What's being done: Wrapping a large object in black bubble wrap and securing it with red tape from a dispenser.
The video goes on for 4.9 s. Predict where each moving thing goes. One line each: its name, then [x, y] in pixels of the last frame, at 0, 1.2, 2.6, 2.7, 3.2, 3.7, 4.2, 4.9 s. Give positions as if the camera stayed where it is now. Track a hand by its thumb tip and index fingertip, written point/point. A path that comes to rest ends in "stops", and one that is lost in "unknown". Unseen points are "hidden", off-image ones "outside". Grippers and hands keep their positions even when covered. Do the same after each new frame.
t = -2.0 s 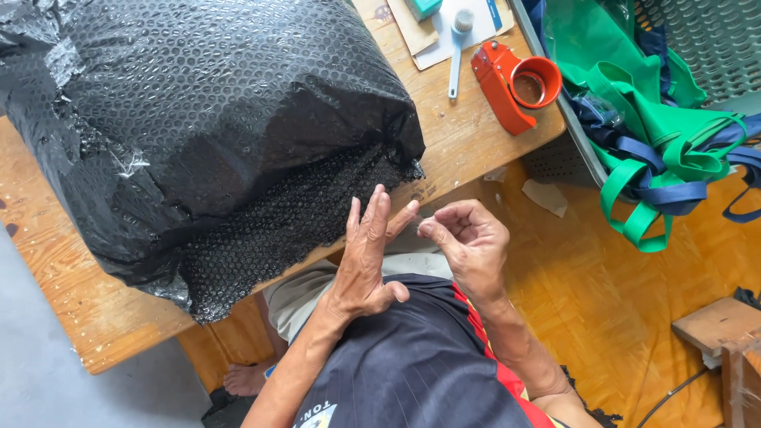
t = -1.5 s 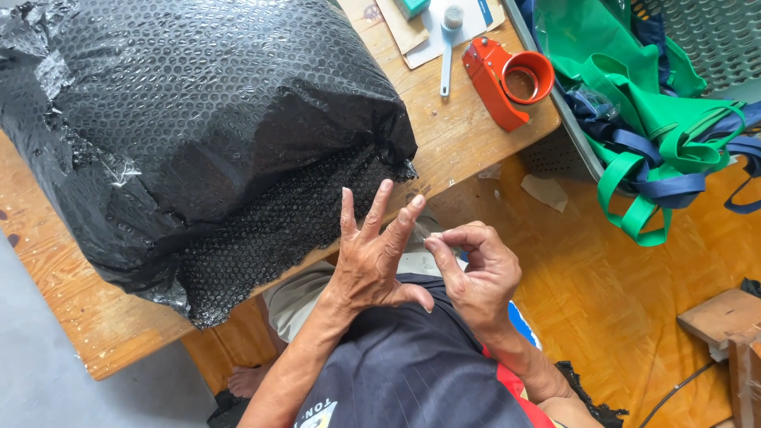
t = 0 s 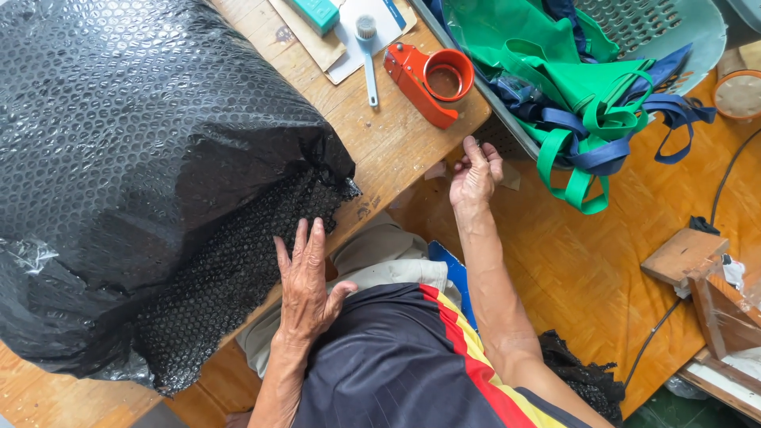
strip of clear tape: [476, 140] [459, 148] stops
left hand: [359, 289]/[321, 226] [142, 336]/[105, 341] [201, 275]/[175, 255] [177, 254]/[167, 255] [187, 233]/[178, 243] [186, 220]/[182, 232] [194, 220]/[189, 224] [237, 228]/[240, 196]
right hand: [466, 137]/[485, 144] [321, 193]/[347, 165] [253, 285]/[259, 282] [253, 281]/[263, 279] [224, 270]/[233, 269] [236, 272]/[237, 264] [251, 261]/[254, 268] [260, 256]/[258, 264]

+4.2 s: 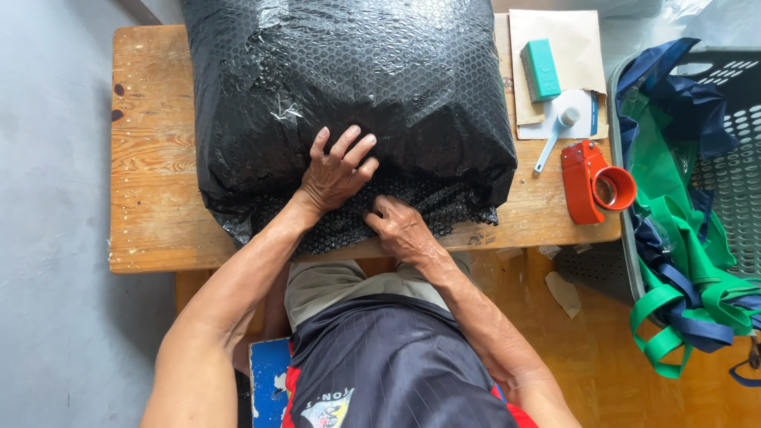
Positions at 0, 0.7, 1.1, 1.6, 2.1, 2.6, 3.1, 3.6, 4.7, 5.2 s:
black bubble-wrapped package: [351, 101] [350, 98] [349, 96] [351, 96] [352, 95] [354, 99] [352, 99] [353, 102] [358, 83] [355, 77]
left hand: [375, 160]/[372, 160] [404, 186]/[408, 167] [396, 193]/[407, 168] [397, 194]/[401, 167] [340, 199]/[327, 175] [317, 190]/[313, 179] [325, 194]/[305, 180] [326, 195]/[308, 185] [310, 159]/[307, 158] [312, 155]/[305, 157]
right hand: [378, 217]/[373, 223] [385, 218]/[375, 223] [382, 228]/[382, 215] [406, 180]/[408, 162] [396, 180]/[415, 161] [398, 179]/[418, 154] [402, 176]/[424, 152] [415, 241]/[420, 218] [413, 179]/[424, 150] [420, 142]/[429, 149]

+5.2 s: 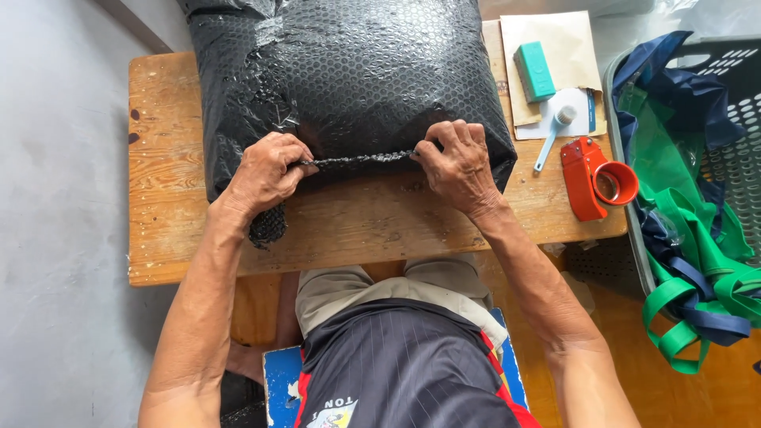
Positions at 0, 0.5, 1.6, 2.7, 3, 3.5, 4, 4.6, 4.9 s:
black bubble-wrapped package: [351, 89] [347, 85] [346, 79] [344, 84] [344, 93] [352, 99] [359, 92] [371, 97] [372, 96]
left hand: [313, 165]/[307, 167] [308, 162]/[304, 158] [310, 153]/[310, 146] [306, 148]/[309, 156] [349, 153]/[351, 148] [395, 135]/[399, 144] [400, 133]/[403, 141] [395, 131]/[405, 138] [392, 130]/[410, 135]
right hand: [415, 147]/[424, 153] [407, 141]/[424, 146] [406, 137]/[418, 140] [403, 133]/[416, 131] [404, 133]/[414, 132] [417, 127]/[423, 117] [475, 260]/[470, 260] [541, 265]/[532, 265] [568, 263]/[553, 258]

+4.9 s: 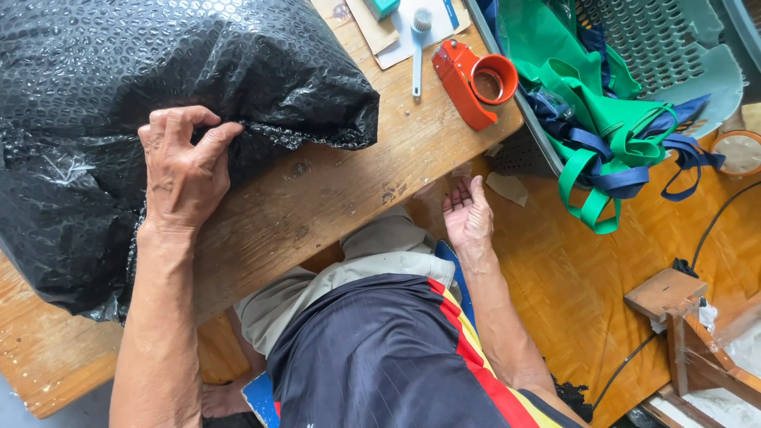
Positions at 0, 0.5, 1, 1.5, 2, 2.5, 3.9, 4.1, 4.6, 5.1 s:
black bubble-wrapped package: [160, 101] [130, 130] [124, 122] [116, 120] [116, 121] [114, 115] [118, 118] [119, 112] [127, 111] [127, 112]
strip of clear tape: [463, 171] [460, 176] [251, 234] [235, 153] [235, 151] [233, 149] [232, 140] [233, 134] [229, 129] [237, 128]
left hand: [217, 129]/[239, 128] [218, 136]/[233, 143] [214, 133]/[228, 141] [228, 140]/[218, 139] [235, 138]/[221, 144] [238, 139]/[222, 140] [235, 145]/[196, 100] [232, 138]/[182, 89] [221, 122]/[154, 75] [234, 129]/[165, 84]
right hand: [480, 178]/[466, 177] [464, 171]/[472, 174] [266, 233]/[254, 223] [255, 148]/[246, 142] [251, 147]/[245, 143] [239, 143]/[234, 139] [235, 139]/[249, 141] [237, 132]/[248, 129] [236, 117]/[253, 92] [232, 102]/[251, 82]

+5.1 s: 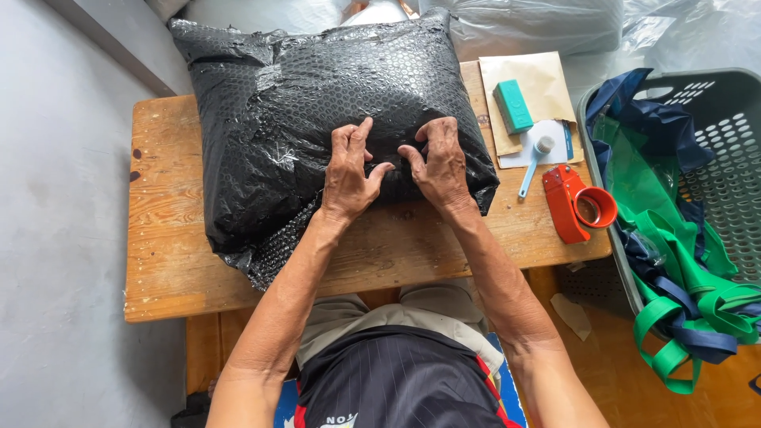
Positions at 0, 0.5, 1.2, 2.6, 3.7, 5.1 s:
black bubble-wrapped package: [335, 128] [335, 127] [336, 125] [332, 129] [332, 126] [362, 128]
strip of clear tape: [395, 164] [389, 164] [435, 183] stops
left hand: [390, 164]/[370, 120] [383, 157]/[370, 118] [387, 161]/[369, 123] [291, 202]/[296, 207] [299, 200]/[225, 141] [331, 226]/[303, 196]
right hand: [399, 146]/[420, 138] [389, 162]/[417, 137] [397, 185]/[413, 142] [310, 199]/[311, 194] [414, 125]/[459, 84] [346, 231]/[348, 231]

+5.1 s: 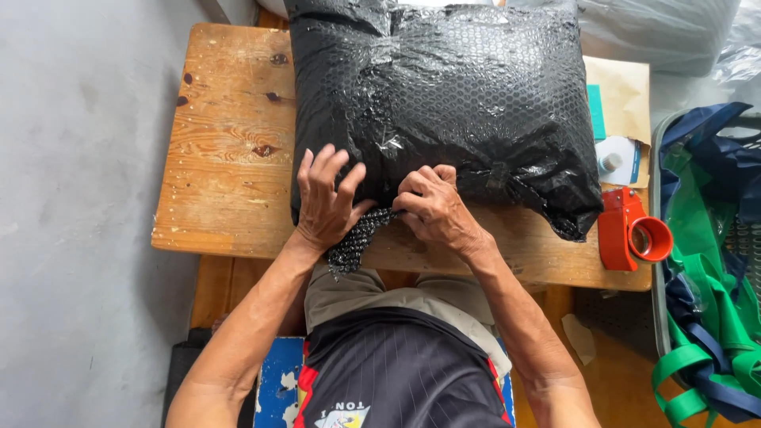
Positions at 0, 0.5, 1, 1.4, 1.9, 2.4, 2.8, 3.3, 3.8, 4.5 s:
black bubble-wrapped package: [440, 107] [442, 111] [444, 116] [430, 122] [441, 117] [439, 121] [436, 116] [442, 123] [426, 119] [429, 116]
strip of clear tape: hidden hidden hidden [619, 295] [619, 295] [620, 298] [650, 298] [404, 210] [366, 190] [370, 192]
left hand: [381, 201]/[361, 165] [388, 213]/[373, 186] [377, 183]/[373, 182] [371, 180]/[361, 187] [371, 180]/[360, 187] [372, 182]/[361, 190] [372, 188]/[372, 189] [378, 185]/[376, 190] [371, 181]/[369, 188] [376, 189]/[371, 185]
right hand: [397, 210]/[400, 211] [391, 187]/[395, 185] [388, 176]/[414, 163] [446, 217]/[457, 212] [606, 318]/[596, 314] [616, 297]/[607, 297] [652, 301]/[651, 306] [414, 205]/[411, 207] [379, 190]/[380, 186] [377, 179]/[396, 142]

